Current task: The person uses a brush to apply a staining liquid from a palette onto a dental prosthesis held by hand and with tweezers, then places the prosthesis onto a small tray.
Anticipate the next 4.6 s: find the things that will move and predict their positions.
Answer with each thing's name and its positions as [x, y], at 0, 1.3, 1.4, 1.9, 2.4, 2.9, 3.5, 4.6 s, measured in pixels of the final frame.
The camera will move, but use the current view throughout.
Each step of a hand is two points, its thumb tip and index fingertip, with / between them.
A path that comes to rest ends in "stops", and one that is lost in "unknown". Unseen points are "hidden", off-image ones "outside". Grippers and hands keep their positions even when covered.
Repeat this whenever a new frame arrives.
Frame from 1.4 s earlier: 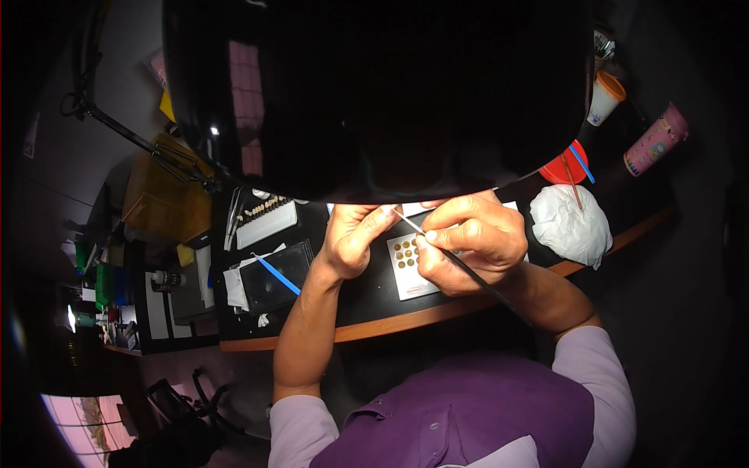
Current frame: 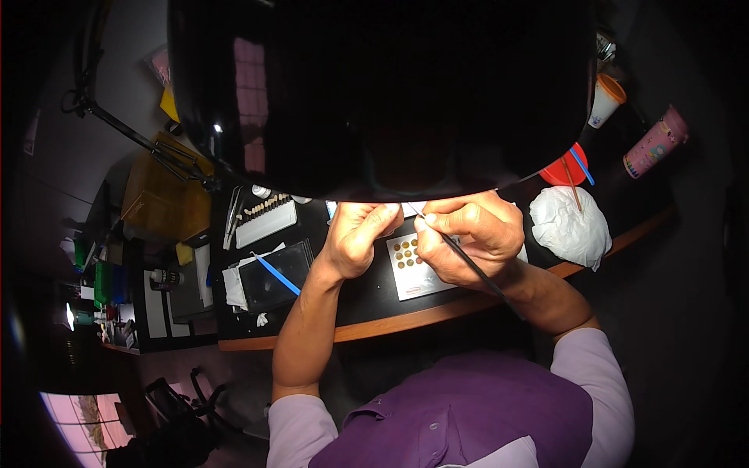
thin black-handled brush: [468, 262] [464, 267] [464, 267] [464, 266] [464, 266] [469, 267] [471, 267] [456, 275]
left hand: [388, 206]/[414, 191] [387, 211]/[412, 191] [387, 211]/[412, 191] [387, 212]/[412, 191] [389, 211]/[412, 192] [387, 211]/[413, 194] [390, 210]/[414, 196] [399, 195]/[409, 186]
right hand: [421, 228]/[434, 225] [431, 239]/[441, 241] [431, 239]/[442, 241] [427, 236]/[434, 236] [432, 238]/[440, 240] [436, 235]/[445, 238] [436, 234]/[445, 237] [423, 257]/[426, 258]

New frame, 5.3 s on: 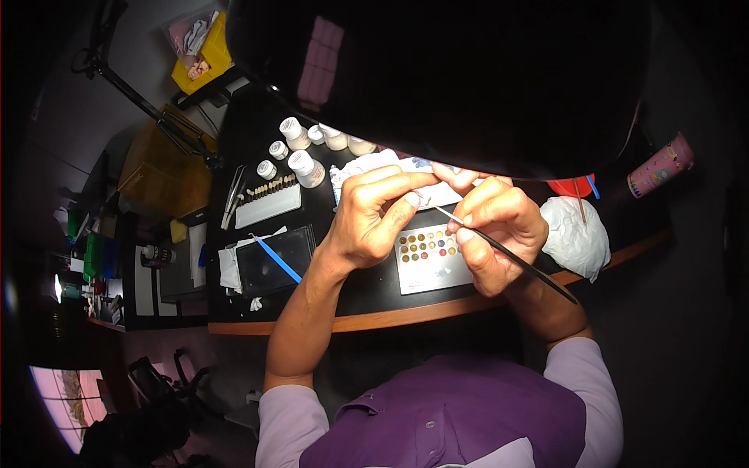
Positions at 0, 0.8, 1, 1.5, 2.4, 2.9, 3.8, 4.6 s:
thin black-handled brush: [510, 254] [497, 265] [496, 266] [498, 265] [495, 269] [495, 270] [496, 271] [507, 270]
metal tweezers: [418, 195] [421, 207] [422, 208] [421, 207] [421, 207] [419, 211] [420, 210] [425, 214]
small white dental crown: [427, 201] [429, 213] [430, 213] [429, 213] [430, 212] [428, 218] stops
left hand: [414, 204]/[429, 178] [416, 214]/[434, 192] [414, 214]/[430, 194] [415, 213]/[433, 186] [414, 212]/[430, 189] [414, 217]/[431, 194] [414, 217]/[432, 196] [411, 217]/[427, 190]
right hand: [461, 234]/[469, 226] [459, 239]/[470, 239] [458, 238]/[469, 239] [457, 236]/[470, 236] [455, 238]/[469, 240] [456, 242]/[470, 244] [458, 241]/[472, 243] [461, 243]/[477, 243]

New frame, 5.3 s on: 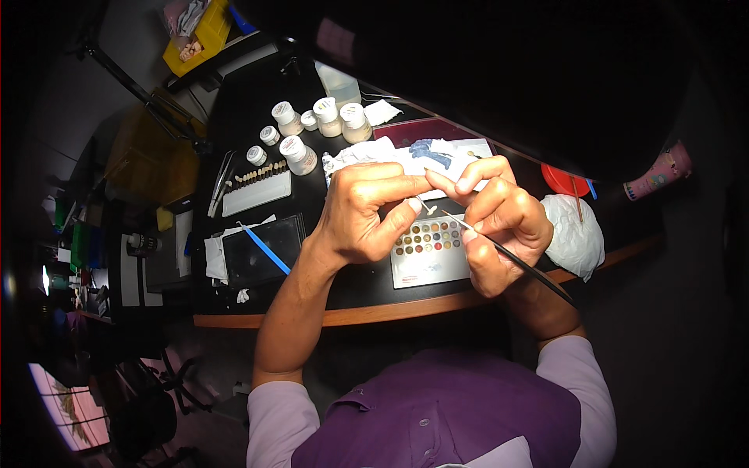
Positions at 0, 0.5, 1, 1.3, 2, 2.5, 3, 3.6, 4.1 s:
thin black-handled brush: [511, 256] [494, 258] [494, 257] [495, 257] [519, 247] [485, 217] [477, 214] [485, 212] [505, 214]
metal tweezers: [423, 204] hidden hidden hidden [421, 163] [376, 126] [407, 120] [418, 111] [437, 104]
small white dental crown: [432, 211] hidden hidden hidden hidden [362, 97] [391, 67] [405, 58] [427, 49]
left hand: [415, 211]/[433, 186] [410, 188]/[438, 190] [413, 186]/[438, 192] [413, 186]/[443, 187] [406, 169]/[432, 175] [377, 140]/[401, 107] [377, 173]/[360, 142] [223, 191]/[218, 189] [165, 260]/[163, 257]
right hand: [468, 233]/[485, 232] [447, 217]/[464, 222] [447, 212]/[463, 218] [447, 214]/[469, 220] [477, 201]/[495, 202] [444, 154]/[428, 156] [426, 175]/[421, 183] [437, 167]/[430, 174] [453, 160]/[447, 175]

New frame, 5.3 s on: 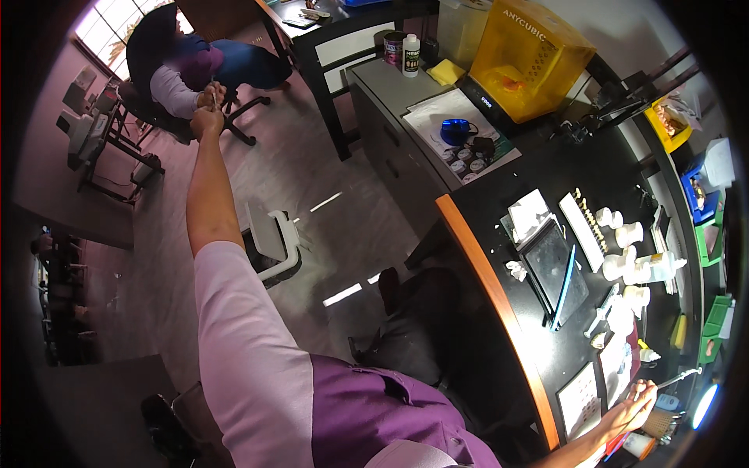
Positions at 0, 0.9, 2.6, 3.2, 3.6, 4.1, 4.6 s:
thin black-handled brush: hidden hidden [599, 418] [612, 440] [609, 434] stops
metal tweezers: [675, 379] [666, 333] [650, 340] [633, 346] [623, 359] [621, 363] [619, 367]
small white dental crown: [699, 370] [695, 316] hidden hidden hidden hidden hidden
left hand: [220, 108]/[213, 112] [628, 368]/[634, 359] [649, 346]/[646, 345] [631, 352]/[634, 350] [624, 361]/[630, 356] [622, 361]/[633, 358] [619, 366]/[631, 363]
right hand: [652, 390]/[650, 381] [638, 359]/[630, 349] [627, 379]/[626, 376] [632, 426]/[629, 402] [622, 403]/[628, 400] [620, 400]/[627, 400] [619, 403]/[624, 406]

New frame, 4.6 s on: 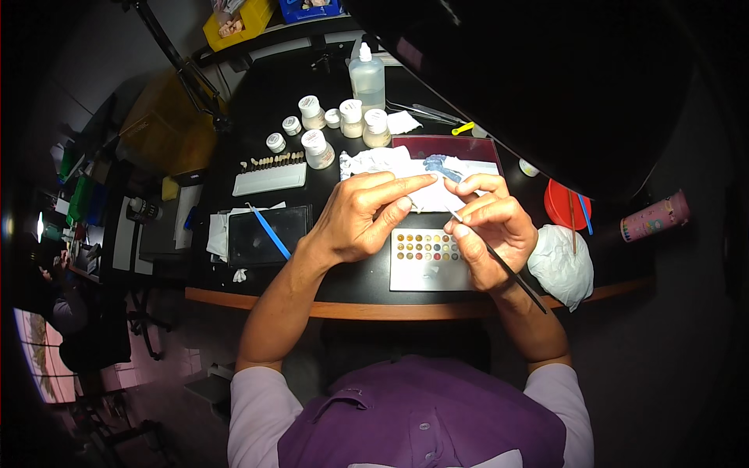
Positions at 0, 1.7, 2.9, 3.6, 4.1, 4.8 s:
thin black-handled brush: [499, 260] [478, 280] [476, 283] [479, 285] [481, 279] [513, 201]
metal tweezers: [413, 205] [418, 217] [416, 219] [412, 219] [412, 218] [382, 165]
left hand: [410, 205]/[426, 180] [410, 219]/[426, 195] [408, 219]/[426, 195] [409, 220]/[428, 190] [411, 218]/[428, 193] [373, 169]/[376, 153]
right hand: [461, 226]/[466, 223] [441, 250]/[456, 252] [442, 253]/[458, 258] [444, 253]/[460, 258] [447, 249]/[463, 253] [496, 157]/[500, 167]

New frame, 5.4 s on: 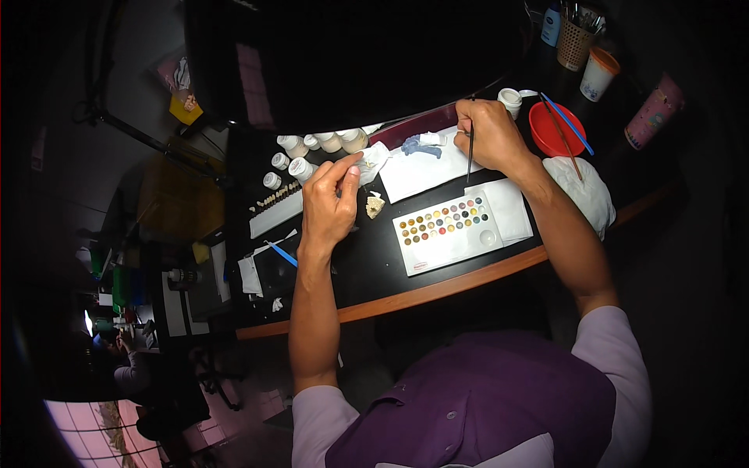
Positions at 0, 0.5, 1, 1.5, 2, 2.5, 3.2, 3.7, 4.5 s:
thin black-handled brush: [470, 150] [503, 258] [441, 358] [439, 354] [439, 353] [428, 358] [431, 362] [545, 295] [539, 236]
metal tweezers: [358, 165] [329, 269] hidden hidden hidden hidden hidden [370, 368] hidden
small white dental crown: hidden [340, 274] [396, 371] [397, 362] [387, 361] [373, 358] [373, 365] [376, 374] [383, 294]
tooth shade tab: [445, 189] [426, 246] [408, 371] [403, 365] [395, 360] [377, 363] [379, 370] [491, 253] [509, 199]
left hand: [355, 169]/[358, 155] [330, 270]/[331, 237] [391, 373]/[394, 364] [392, 366]/[395, 358] [384, 367]/[386, 357] [373, 369]/[377, 355] [374, 375]/[375, 360] [371, 372]/[378, 353] [383, 305]/[411, 303]
right hand: [465, 128]/[474, 130] [434, 246]/[482, 240] [411, 366]/[433, 356] [408, 359]/[431, 352] [406, 354]/[425, 351] [391, 357]/[410, 354] [393, 363]/[413, 358] [505, 249]/[530, 265] [524, 198]/[528, 202]

